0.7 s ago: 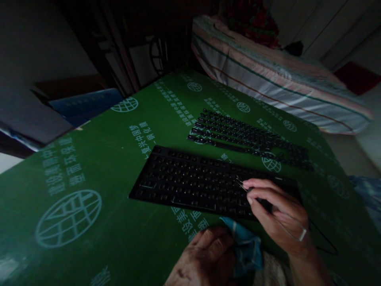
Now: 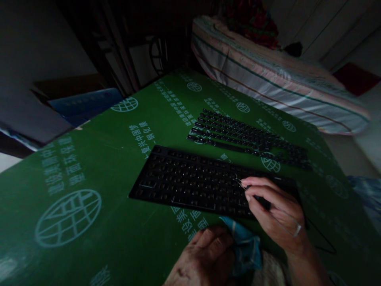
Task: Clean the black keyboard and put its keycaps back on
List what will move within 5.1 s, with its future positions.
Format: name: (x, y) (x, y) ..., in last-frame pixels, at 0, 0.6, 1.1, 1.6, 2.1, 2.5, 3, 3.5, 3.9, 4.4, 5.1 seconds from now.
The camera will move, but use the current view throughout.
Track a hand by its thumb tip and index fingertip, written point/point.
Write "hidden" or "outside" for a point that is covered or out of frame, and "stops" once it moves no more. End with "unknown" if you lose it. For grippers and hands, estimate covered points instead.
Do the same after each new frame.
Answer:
wire keycap puller: (264, 203) (265, 203) (265, 202) (264, 202) (264, 202) (264, 200) (264, 199) (265, 199) (265, 201) (264, 201) (281, 194)
left hand: (239, 275)/(233, 257) (238, 276)/(233, 258) (237, 275)/(231, 259) (226, 257)/(232, 253) (228, 253)/(230, 253) (233, 258)/(230, 255) (229, 254)/(230, 255) (239, 272)/(231, 254) (239, 276)/(231, 255) (239, 276)/(231, 257) unknown
right hand: (252, 195)/(247, 199) (253, 195)/(247, 198) (253, 195)/(247, 197) (253, 195)/(246, 197) (253, 195)/(246, 197) (252, 193)/(246, 197) (252, 192)/(246, 196) (253, 192)/(247, 197) (252, 192)/(247, 197) (254, 193)/(247, 198) (285, 198)/(287, 194)

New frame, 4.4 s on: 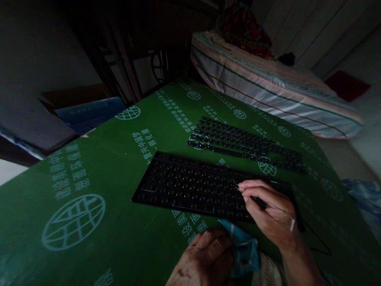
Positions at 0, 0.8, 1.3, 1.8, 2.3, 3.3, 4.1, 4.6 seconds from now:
wire keycap puller: (260, 203) (276, 196) (276, 199) (271, 205) (282, 204) (263, 191) (260, 195) (259, 194)
blue plaid cloth: (240, 249) hidden hidden (245, 245) (230, 246) (233, 191) (233, 190) (233, 186)
right hand: (250, 196)/(244, 201) (280, 200)/(281, 196) (286, 204)/(283, 197) (279, 204)/(276, 201) (275, 206)/(274, 199) (257, 190)/(250, 187) (251, 190)/(244, 189) (251, 189)/(244, 188)

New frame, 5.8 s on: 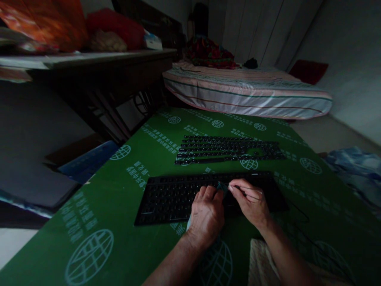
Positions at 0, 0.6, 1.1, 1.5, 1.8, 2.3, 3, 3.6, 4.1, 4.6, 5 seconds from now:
wire keycap puller: (240, 189) (241, 189) (240, 189) (241, 189) (240, 189) (238, 188) (235, 189) (232, 188) stops
blue plaid cloth: (221, 191) (223, 191) (221, 190) (221, 190) (221, 190) (219, 190) (217, 192) (216, 192) (215, 190) (215, 193) (212, 193)
left hand: (217, 200)/(223, 198) (219, 201)/(225, 199) (218, 201)/(225, 198) (217, 200)/(224, 197) (218, 201)/(224, 198) (217, 201)/(223, 197) (213, 201)/(219, 197) (209, 200)/(216, 196) (208, 200)/(214, 196) (207, 202)/(214, 198) (204, 203)/(211, 200)
right hand: (233, 188)/(228, 189) (234, 188)/(230, 188) (233, 187)/(229, 187) (232, 187)/(227, 186) (232, 187)/(228, 187) (230, 187)/(227, 187) (227, 189)/(223, 188) (224, 186)/(219, 187) stops

